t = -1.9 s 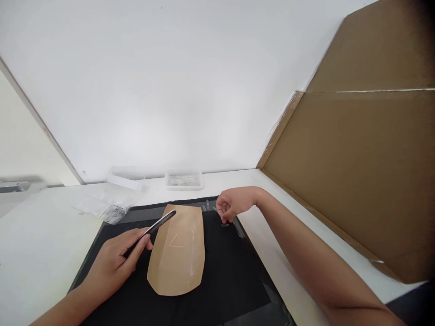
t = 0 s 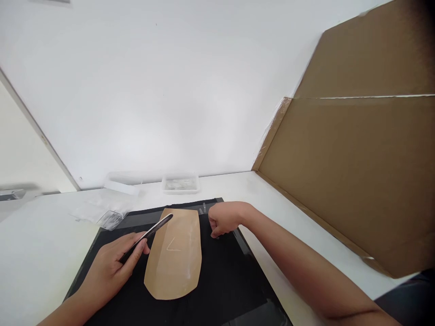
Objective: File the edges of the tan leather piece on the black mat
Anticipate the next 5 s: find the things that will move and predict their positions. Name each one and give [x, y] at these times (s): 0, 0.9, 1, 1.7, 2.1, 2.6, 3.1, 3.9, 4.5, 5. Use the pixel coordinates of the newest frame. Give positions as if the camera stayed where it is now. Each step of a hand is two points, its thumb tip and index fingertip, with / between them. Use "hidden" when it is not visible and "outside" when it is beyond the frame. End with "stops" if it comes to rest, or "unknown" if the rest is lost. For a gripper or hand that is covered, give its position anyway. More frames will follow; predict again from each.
black nail file: [146, 235] [145, 234] [144, 234] [144, 232] [146, 232] [147, 236] [153, 242] [156, 250] stops
clear artificial nail tip: hidden hidden hidden hidden hidden [202, 217] [182, 231] [174, 231] stops
left hand: [146, 244]/[145, 252] [145, 246]/[144, 250] [145, 245]/[144, 249] [145, 244]/[144, 249] [147, 245]/[146, 248] [146, 250]/[146, 253] [153, 255]/[154, 259] [155, 257]/[158, 269] stops
right hand: [215, 238]/[224, 236] [215, 241]/[210, 235] [215, 241]/[210, 235] [216, 244]/[213, 239] [220, 243]/[218, 238] [205, 222]/[205, 220] [185, 233]/[190, 235] [173, 236]/[182, 234] [173, 236]/[181, 240] [175, 234]/[181, 238]

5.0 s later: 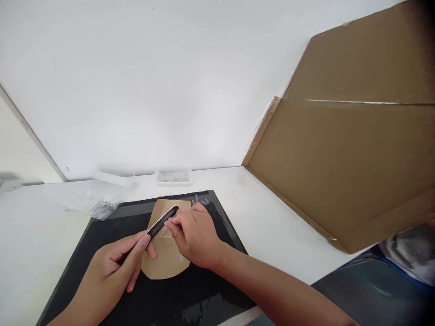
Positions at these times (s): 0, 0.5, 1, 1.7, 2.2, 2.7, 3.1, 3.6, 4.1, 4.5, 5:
clear artificial nail tip: [167, 221] [171, 214] [160, 229] [167, 216] [170, 220] [161, 228] [158, 232] [168, 214] [167, 220] [161, 229] [164, 224]
left hand: [148, 243]/[150, 256] [148, 241]/[150, 257] [149, 239]/[148, 262] [147, 237]/[142, 263] [142, 239]/[139, 261] [149, 241]/[147, 263] [149, 240]/[147, 262] [149, 238]/[147, 261] [149, 239]/[147, 264] stops
right hand: [170, 221]/[175, 225] [171, 219]/[176, 224] [165, 225]/[170, 230] [168, 218]/[176, 227] [174, 215]/[178, 222] [165, 226]/[171, 230] [162, 227]/[169, 231] [168, 219]/[173, 225] [169, 220]/[173, 226] [165, 226]/[170, 231] [165, 226]/[170, 234]

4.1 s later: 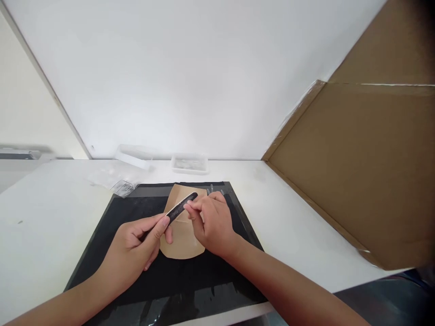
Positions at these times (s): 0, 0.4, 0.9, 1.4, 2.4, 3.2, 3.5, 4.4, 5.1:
clear artificial nail tip: [186, 205] [180, 213] [183, 208] [183, 205] [178, 212] [176, 214] [175, 215] [183, 202] [179, 211]
left hand: [168, 220]/[165, 244] [168, 219]/[166, 243] [167, 220]/[167, 244] [168, 218]/[167, 242] [167, 218]/[167, 243] [167, 218]/[168, 242] [167, 218]/[167, 242] [168, 223]/[169, 244] [163, 226]/[171, 230]
right hand: [189, 204]/[192, 211] [184, 210]/[188, 216] [184, 210]/[189, 218] [183, 207]/[189, 216] [184, 207]/[190, 217] [183, 208]/[189, 217] [180, 209]/[187, 219] [185, 204]/[191, 214] [184, 206]/[190, 216]

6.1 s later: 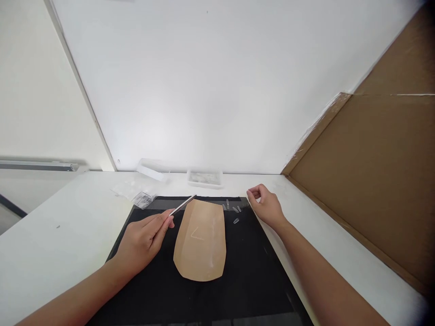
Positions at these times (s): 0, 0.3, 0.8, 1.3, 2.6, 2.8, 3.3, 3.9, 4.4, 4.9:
clear artificial nail tip: [247, 192] [247, 196] [249, 197] [254, 197] [273, 197] [271, 198] [276, 200] [279, 203] [266, 204] [277, 203]
left hand: [168, 221]/[175, 211] [168, 221]/[175, 215] [169, 220]/[174, 216] [170, 219]/[174, 217] [171, 219]/[174, 221] [171, 219]/[174, 222] [172, 221]/[174, 222] [173, 222]/[176, 223] [174, 222]/[176, 226] [174, 224]/[176, 227]
right hand: [248, 192]/[251, 195] [249, 196]/[251, 195] [250, 199]/[251, 201] [256, 198]/[254, 199] [274, 200]/[273, 198] [275, 202]/[273, 200] [279, 203]/[279, 203] [281, 206]/[280, 204] [271, 206]/[272, 205] [279, 205]/[281, 205]

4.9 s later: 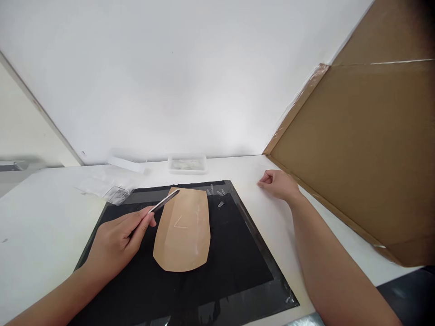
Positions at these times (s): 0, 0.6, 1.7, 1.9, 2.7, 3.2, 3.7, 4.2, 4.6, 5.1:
right hand: [260, 185]/[262, 184] [256, 187]/[259, 186] [259, 187]/[260, 185] [262, 182]/[263, 179] [219, 196]/[224, 181] [224, 198]/[229, 178] [224, 199]/[228, 184] [225, 197]/[228, 194] [226, 197]/[227, 193] [227, 184]/[229, 187]

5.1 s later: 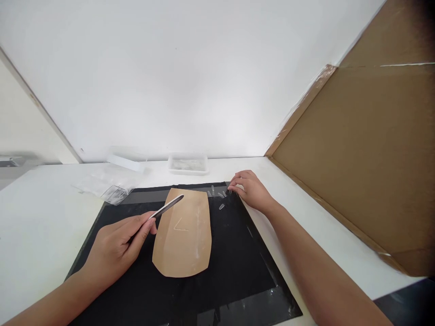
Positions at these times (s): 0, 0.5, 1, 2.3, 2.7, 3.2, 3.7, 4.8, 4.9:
clear artificial nail tip: [230, 190] [230, 191] [229, 194] [225, 189] [216, 197] [217, 194] [230, 184] [219, 190] [220, 188]
right hand: [229, 186]/[230, 189] [229, 189]/[233, 193] [228, 192]/[232, 194] [225, 187]/[231, 189] [217, 195]/[221, 197] [218, 193]/[219, 200] [233, 181]/[231, 191] [219, 190]/[224, 204] [222, 185]/[230, 202]

